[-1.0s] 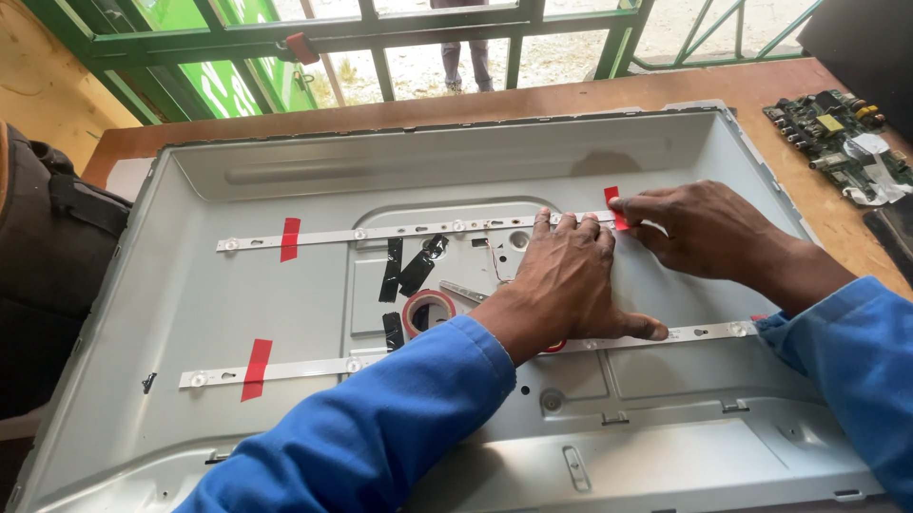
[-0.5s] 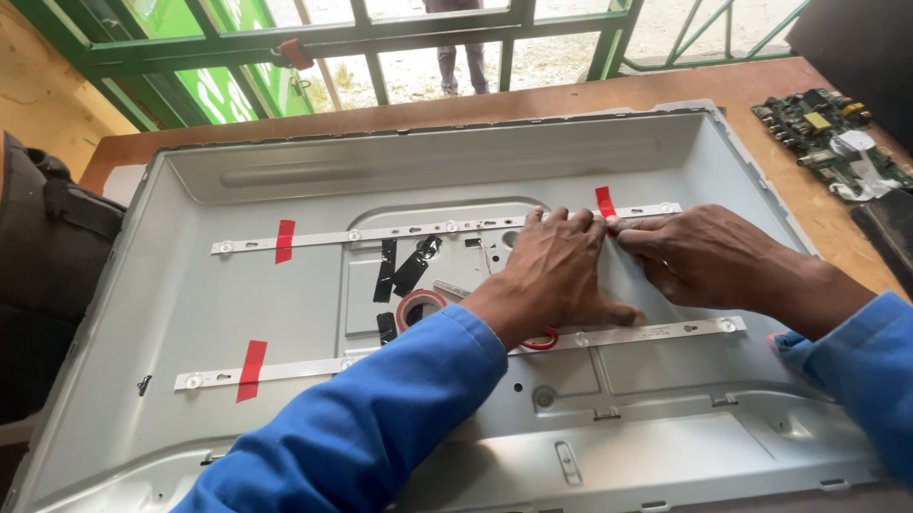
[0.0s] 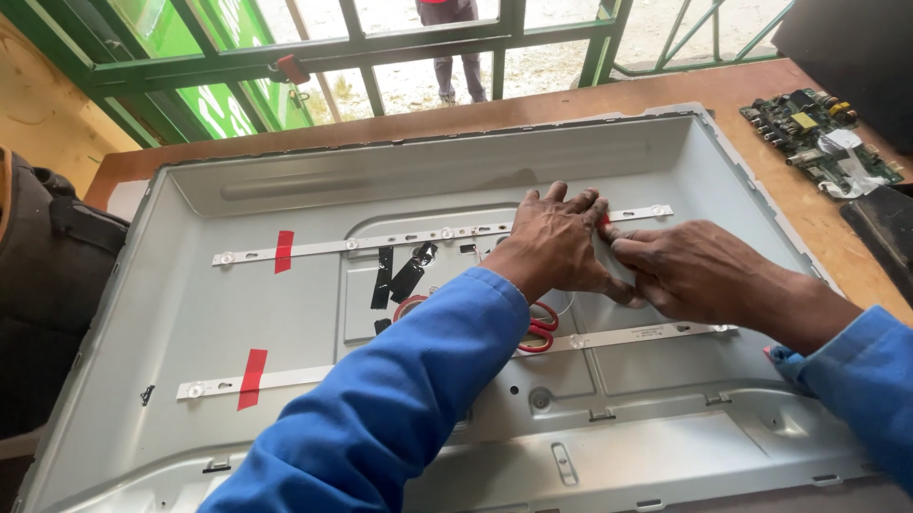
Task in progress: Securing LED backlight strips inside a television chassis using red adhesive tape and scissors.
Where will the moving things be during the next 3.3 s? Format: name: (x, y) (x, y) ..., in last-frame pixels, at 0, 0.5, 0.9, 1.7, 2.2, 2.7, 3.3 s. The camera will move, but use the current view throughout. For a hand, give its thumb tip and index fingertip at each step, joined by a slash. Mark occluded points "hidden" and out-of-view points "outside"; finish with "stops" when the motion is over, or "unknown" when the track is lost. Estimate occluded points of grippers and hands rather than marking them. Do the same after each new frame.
roll of red adhesive tape: (412, 309) (412, 309) (412, 309) (412, 309) (430, 308) (431, 282) (455, 280)
left hand: (642, 306)/(607, 212) (631, 322)/(605, 210) (625, 329)/(606, 232) (464, 300)/(462, 253) (427, 339)/(431, 332) (429, 306)/(437, 305) (466, 307)/(457, 318)
right hand: (638, 276)/(632, 275) (635, 261)/(637, 256) (644, 233)/(615, 226) (604, 249)/(593, 215) (471, 314)/(435, 271) (466, 298)/(452, 253) (486, 292)/(475, 262)

